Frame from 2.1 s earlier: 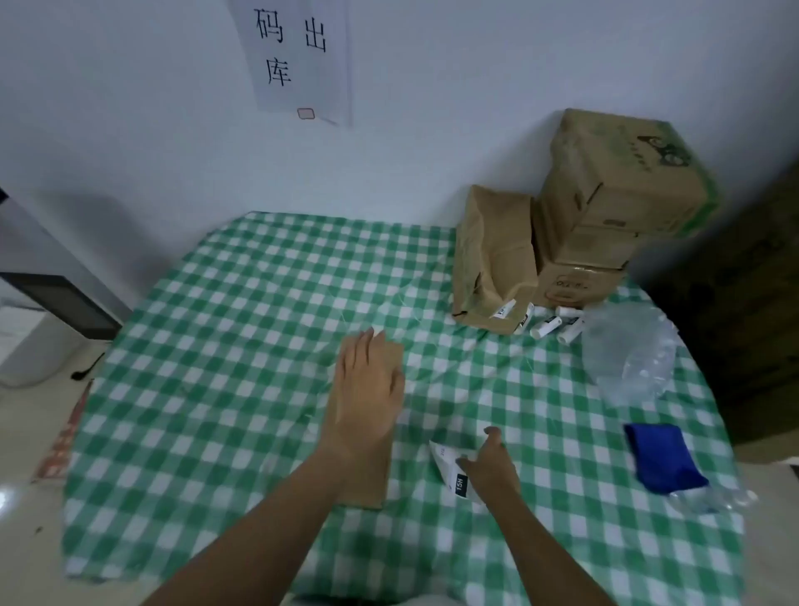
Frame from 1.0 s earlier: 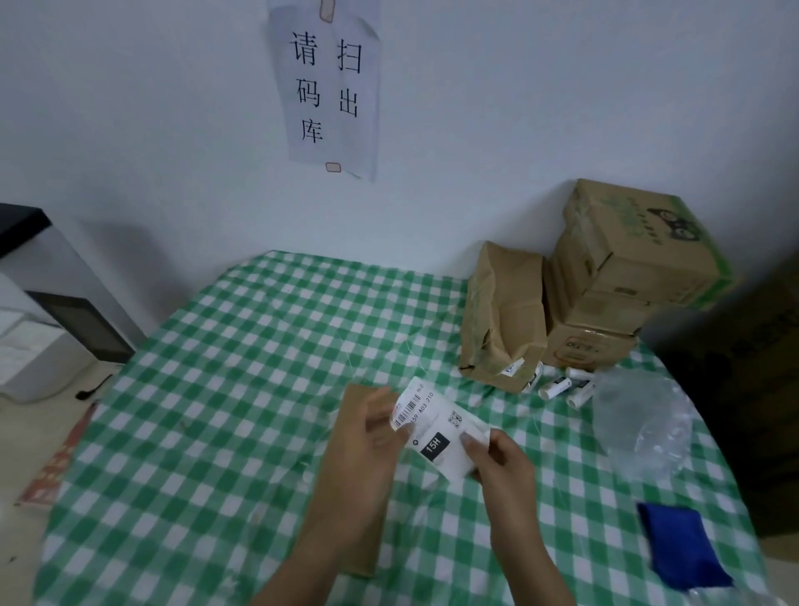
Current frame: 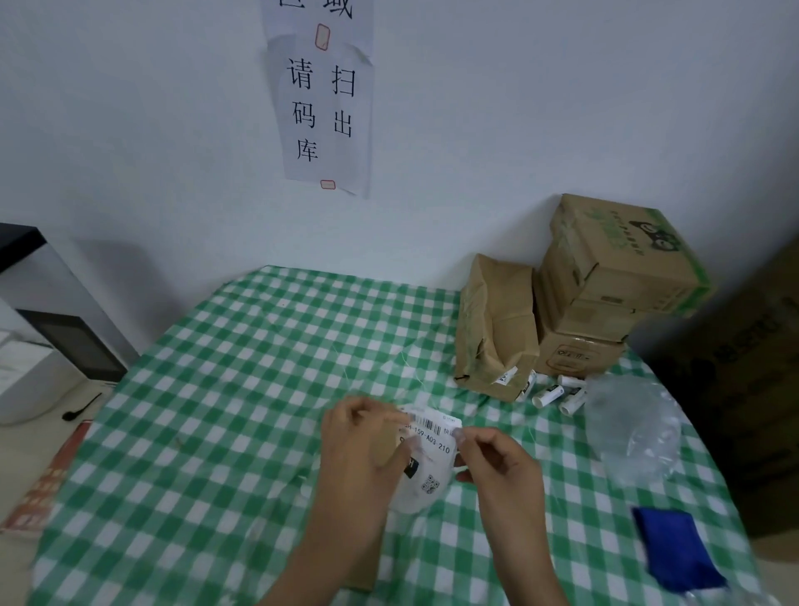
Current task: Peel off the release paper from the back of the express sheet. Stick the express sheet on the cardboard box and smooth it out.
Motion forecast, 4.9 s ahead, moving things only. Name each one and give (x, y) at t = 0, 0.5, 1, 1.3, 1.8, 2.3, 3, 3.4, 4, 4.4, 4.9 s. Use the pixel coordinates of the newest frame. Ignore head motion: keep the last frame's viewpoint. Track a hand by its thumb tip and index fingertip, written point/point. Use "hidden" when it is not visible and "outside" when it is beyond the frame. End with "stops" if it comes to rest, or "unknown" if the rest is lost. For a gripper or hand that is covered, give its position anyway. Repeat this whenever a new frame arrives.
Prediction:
white printed express label: (426, 457) (448, 414) (442, 439) (439, 436) (431, 448) (420, 435) (409, 443) (403, 453) (390, 449) (363, 452) (362, 469)
white release paper: hidden (450, 411) (443, 436) (445, 436) (435, 449) (471, 435) (467, 474) (461, 529) (466, 528) stops
left hand: (421, 440)/(416, 420) (443, 427)/(457, 435) (439, 424)/(460, 442) (435, 423)/(452, 433) (431, 431)/(446, 442) (409, 427)/(422, 441) (383, 437)/(389, 440) (378, 444)/(384, 449) (372, 439)/(379, 454) (360, 444)/(365, 459) (343, 467)/(339, 464)
right hand: (458, 436)/(451, 441) (442, 441)/(440, 433) (448, 437)/(447, 435) (456, 431)/(452, 435) (432, 450)/(446, 446) (480, 444)/(475, 448) (478, 480)/(483, 483) (478, 532)/(480, 533) (408, 466)/(420, 458) (371, 466)/(379, 456) (375, 452)/(375, 461)

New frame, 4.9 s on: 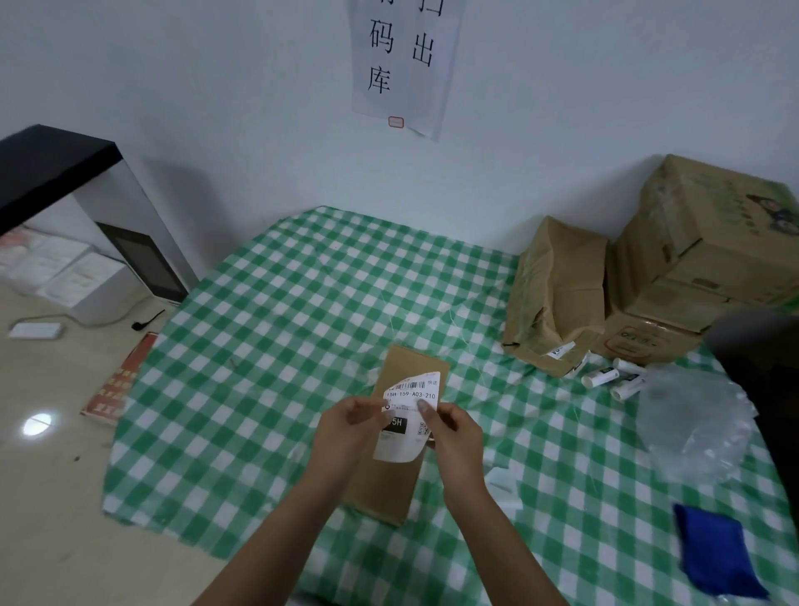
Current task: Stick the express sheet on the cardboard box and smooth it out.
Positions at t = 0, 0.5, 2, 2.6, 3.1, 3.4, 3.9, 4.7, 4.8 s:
left hand: (390, 412)/(386, 408) (385, 417)/(378, 413) (386, 415)/(374, 417) (386, 415)/(373, 415) (402, 427)/(365, 420) (406, 424)/(367, 418) (397, 411)/(366, 419) (402, 424)/(368, 421) (402, 427)/(366, 419)
right hand: (422, 402)/(420, 411) (413, 418)/(418, 433) (402, 420)/(412, 435) (399, 418)/(415, 436) (411, 409)/(415, 432) (411, 414)/(421, 437) (397, 418)/(411, 426) stops

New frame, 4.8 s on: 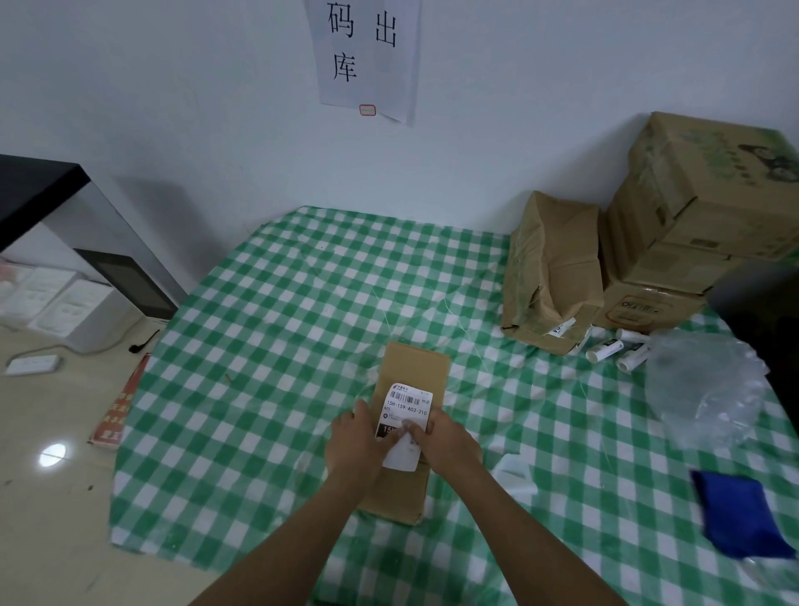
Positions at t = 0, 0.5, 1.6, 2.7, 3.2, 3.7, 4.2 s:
left hand: (406, 427)/(369, 422) (393, 423)/(367, 427) (394, 441)/(364, 432) (402, 462)/(367, 431) (397, 473)/(366, 432) (395, 445)/(367, 431) (398, 447)/(367, 431)
right hand: (406, 417)/(418, 423) (403, 420)/(416, 420) (403, 428)/(424, 431) (393, 439)/(411, 418) (393, 439)/(411, 416) (394, 425)/(417, 426) (400, 406)/(426, 419)

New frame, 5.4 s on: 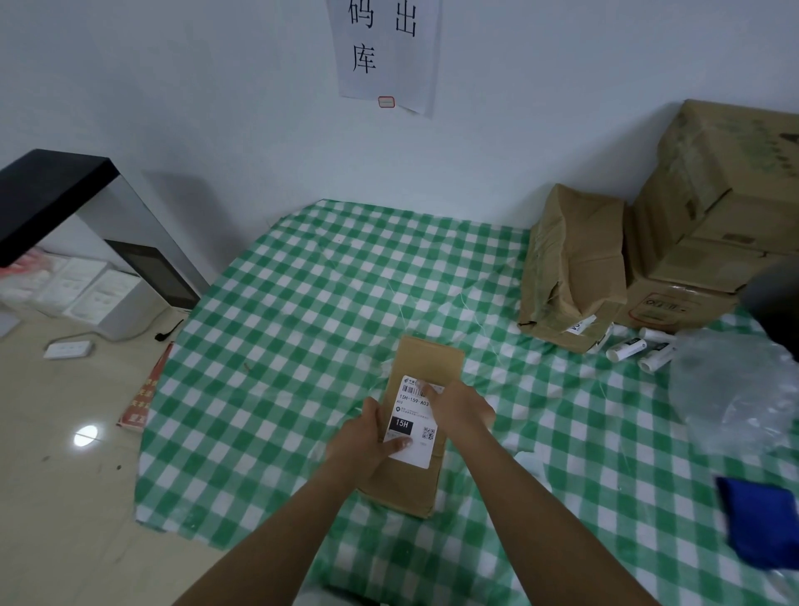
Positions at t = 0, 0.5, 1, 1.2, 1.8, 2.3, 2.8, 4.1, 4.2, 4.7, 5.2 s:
left hand: (411, 440)/(380, 423) (411, 440)/(381, 422) (410, 418)/(393, 408) (420, 396)/(385, 406) (421, 383)/(388, 405) (403, 369)/(382, 397) (404, 373)/(382, 400) (414, 389)/(397, 409) (410, 388)/(399, 404) (409, 389)/(399, 406) (399, 393)/(382, 411)
right hand: (423, 382)/(447, 403) (424, 375)/(439, 403) (419, 380)/(438, 416) (414, 390)/(436, 422) (430, 383)/(443, 424) (438, 381)/(446, 422) (440, 382)/(441, 432) (425, 395)/(447, 432) (428, 392)/(446, 432) (429, 396)/(452, 422) (434, 402)/(447, 435)

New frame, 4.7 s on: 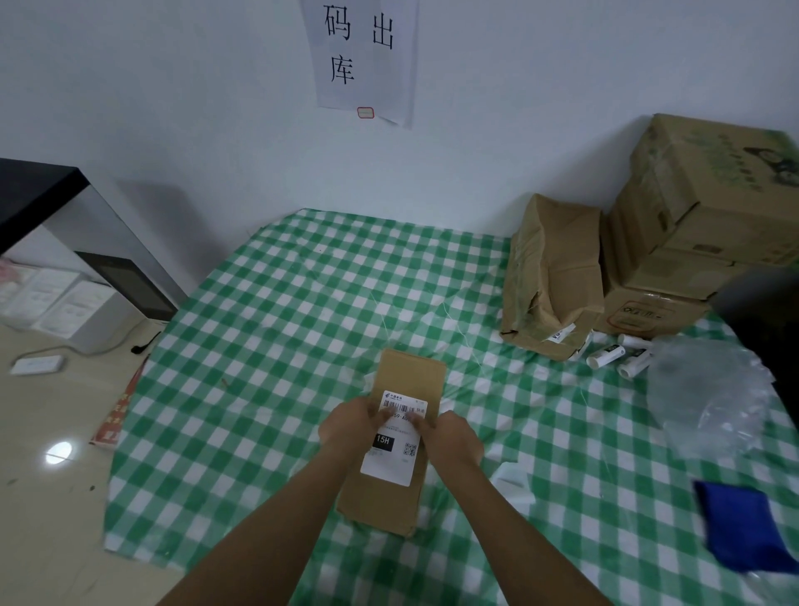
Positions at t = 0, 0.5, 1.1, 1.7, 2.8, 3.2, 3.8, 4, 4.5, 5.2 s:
left hand: (391, 404)/(381, 421) (381, 408)/(363, 427) (381, 425)/(363, 428) (375, 448)/(356, 431) (369, 461)/(361, 431) (372, 461)/(360, 433) (389, 456)/(375, 416) (389, 465)/(370, 413) (383, 487)/(363, 420) (363, 488)/(360, 435)
right hand: (411, 410)/(435, 436) (416, 416)/(429, 450) (410, 432)/(428, 453) (408, 435)/(427, 452) (405, 452)/(426, 431) (407, 452)/(429, 430) (400, 462)/(429, 411) (393, 470)/(430, 411) (384, 487)/(431, 409) (401, 485)/(430, 408)

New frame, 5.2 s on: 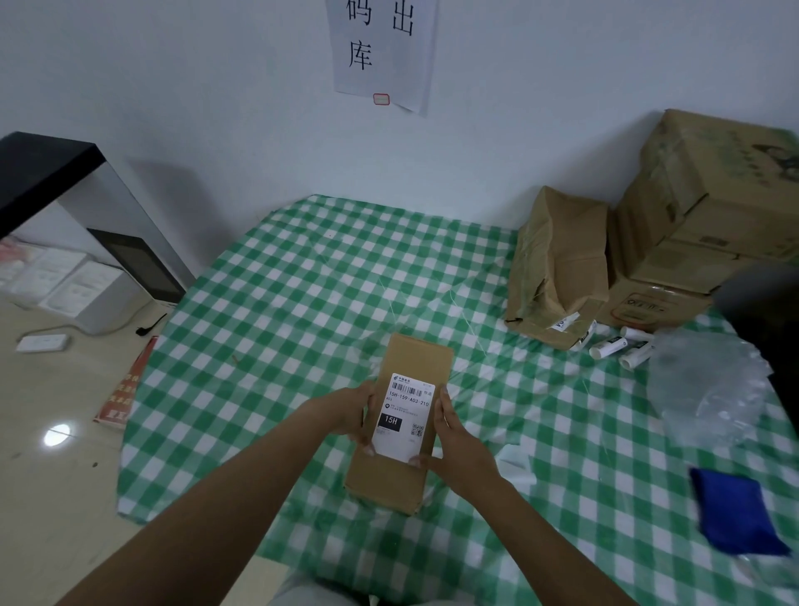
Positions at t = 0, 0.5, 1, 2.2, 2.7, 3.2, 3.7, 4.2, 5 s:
left hand: (371, 459)/(369, 409) (394, 452)/(374, 396) (385, 433)/(368, 411) (397, 455)/(373, 396) (385, 459)/(372, 405) (392, 445)/(396, 417) (407, 449)/(394, 431) (414, 431)/(414, 373) (410, 428)/(390, 389)
right hand: (408, 457)/(438, 386) (400, 451)/(439, 387) (413, 436)/(439, 388) (407, 446)/(442, 390) (409, 452)/(442, 387) (424, 432)/(421, 390) (417, 442)/(429, 412) (408, 451)/(426, 408) (418, 457)/(430, 417)

